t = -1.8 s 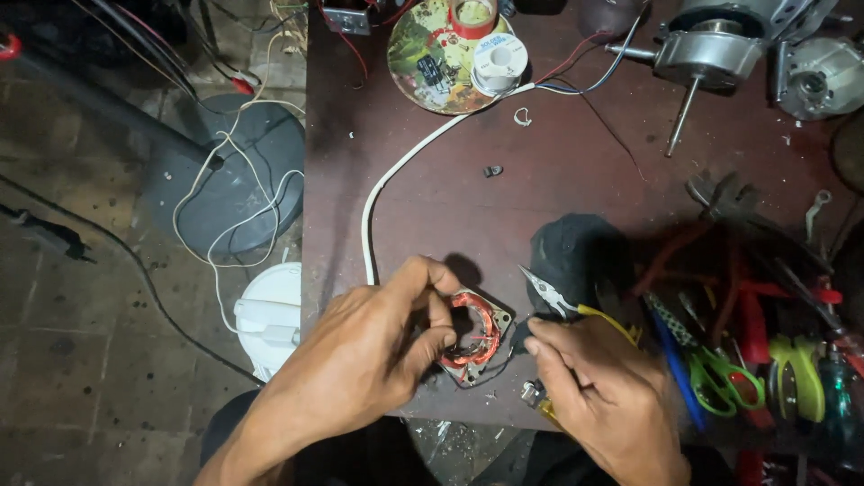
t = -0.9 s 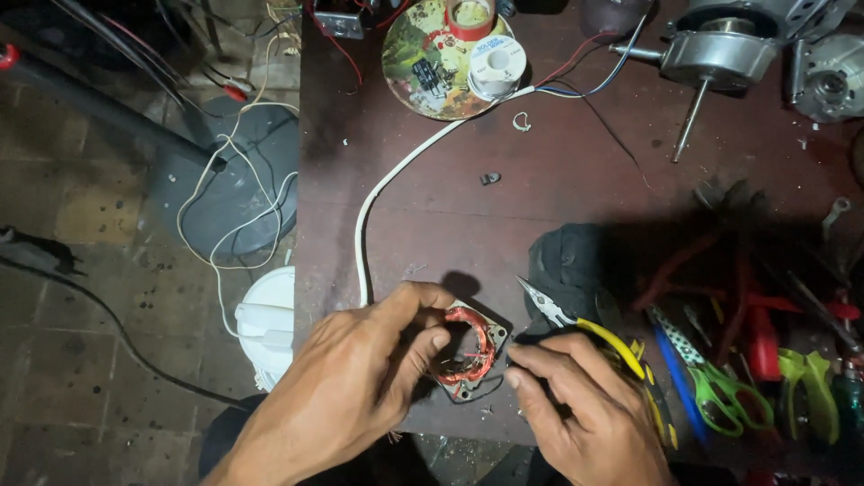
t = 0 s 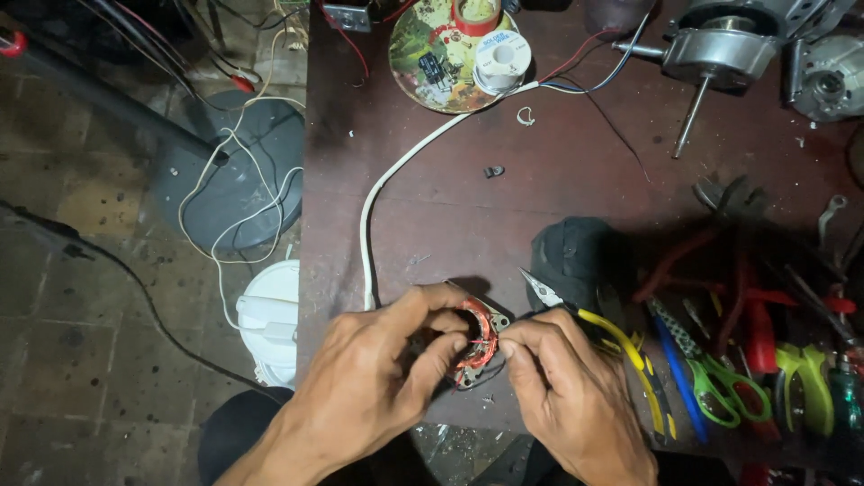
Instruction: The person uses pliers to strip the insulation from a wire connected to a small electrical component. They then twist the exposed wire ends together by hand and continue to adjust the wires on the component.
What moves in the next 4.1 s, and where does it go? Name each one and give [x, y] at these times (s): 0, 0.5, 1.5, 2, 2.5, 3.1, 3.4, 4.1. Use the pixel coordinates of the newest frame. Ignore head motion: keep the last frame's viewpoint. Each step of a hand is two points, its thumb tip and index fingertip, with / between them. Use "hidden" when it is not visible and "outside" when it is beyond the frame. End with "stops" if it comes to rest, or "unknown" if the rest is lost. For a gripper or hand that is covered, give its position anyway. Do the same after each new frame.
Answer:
white cable with colored wire ends: [391, 171] [391, 171] [391, 171] [375, 184] [381, 187] [387, 191] [393, 189] [396, 187]
left hand: [457, 336]/[468, 297] [456, 340]/[470, 300] [337, 457]/outside [333, 435]/[323, 411] [360, 415]/[359, 389] [365, 454]/[373, 429] [374, 425]/[375, 417] [354, 411]/[361, 396]
right hand: [512, 345]/[509, 339] [508, 343]/[510, 334] [535, 442]/[538, 431] [378, 443]/[378, 435] [374, 428]/[375, 423] [397, 429]/[395, 428] [478, 426]/[501, 418] [459, 421]/[458, 400]

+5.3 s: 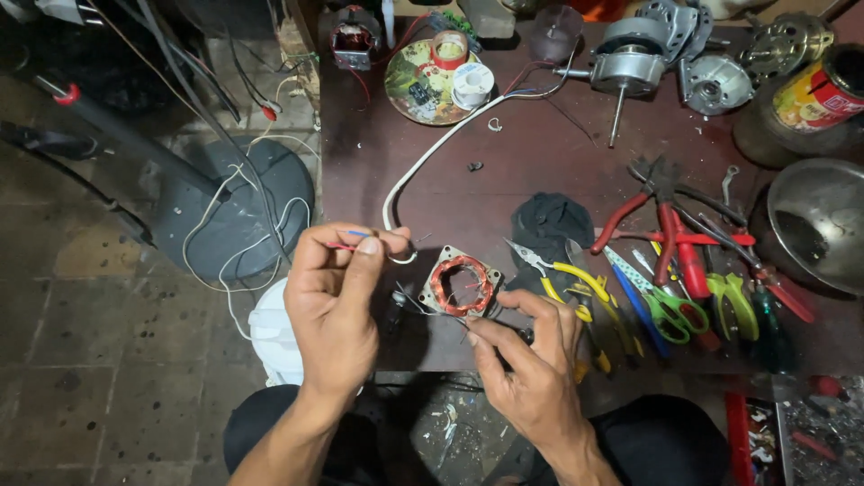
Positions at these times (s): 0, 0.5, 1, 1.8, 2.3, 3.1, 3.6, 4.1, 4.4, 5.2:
left hand: [369, 244]/[366, 242] [394, 277]/[393, 271] [455, 298]/[454, 287] [462, 296]/[451, 277] [472, 293]/[456, 264] [475, 302]/[470, 277] [473, 305]/[468, 277] [473, 301]/[469, 285] [472, 302]/[468, 283] [475, 295]/[463, 289]
right hand: [475, 331]/[470, 323] [469, 331]/[473, 306] [474, 334]/[469, 318] [524, 290]/[518, 271] [505, 286]/[503, 277] [511, 280]/[508, 276] [511, 276]/[503, 276] [512, 278]/[499, 273] [517, 269]/[499, 275] [505, 276]/[499, 282]

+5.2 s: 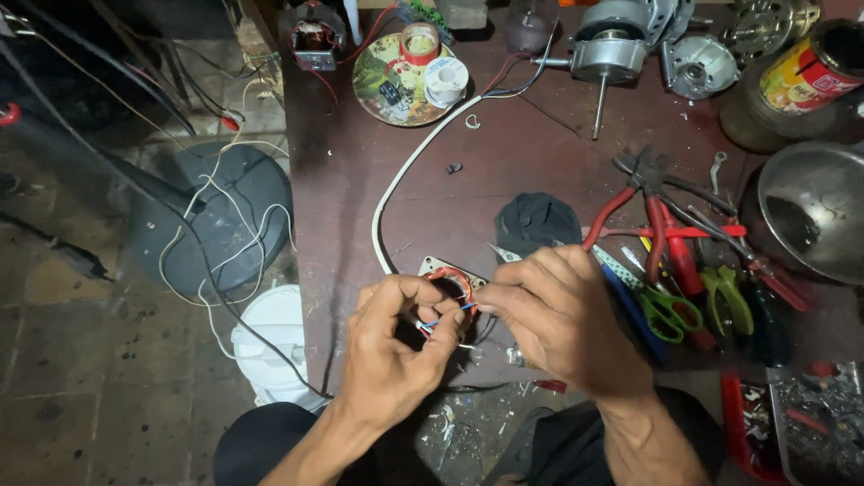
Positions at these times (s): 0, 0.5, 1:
white cable with colored wire ends: [390, 185] [382, 193] [375, 206]
left hand: [455, 315]/[442, 310] [450, 325]/[438, 320] [435, 337]/[424, 323]
right hand: [485, 294]/[479, 301] [474, 309]/[502, 333] [457, 333]/[457, 330]

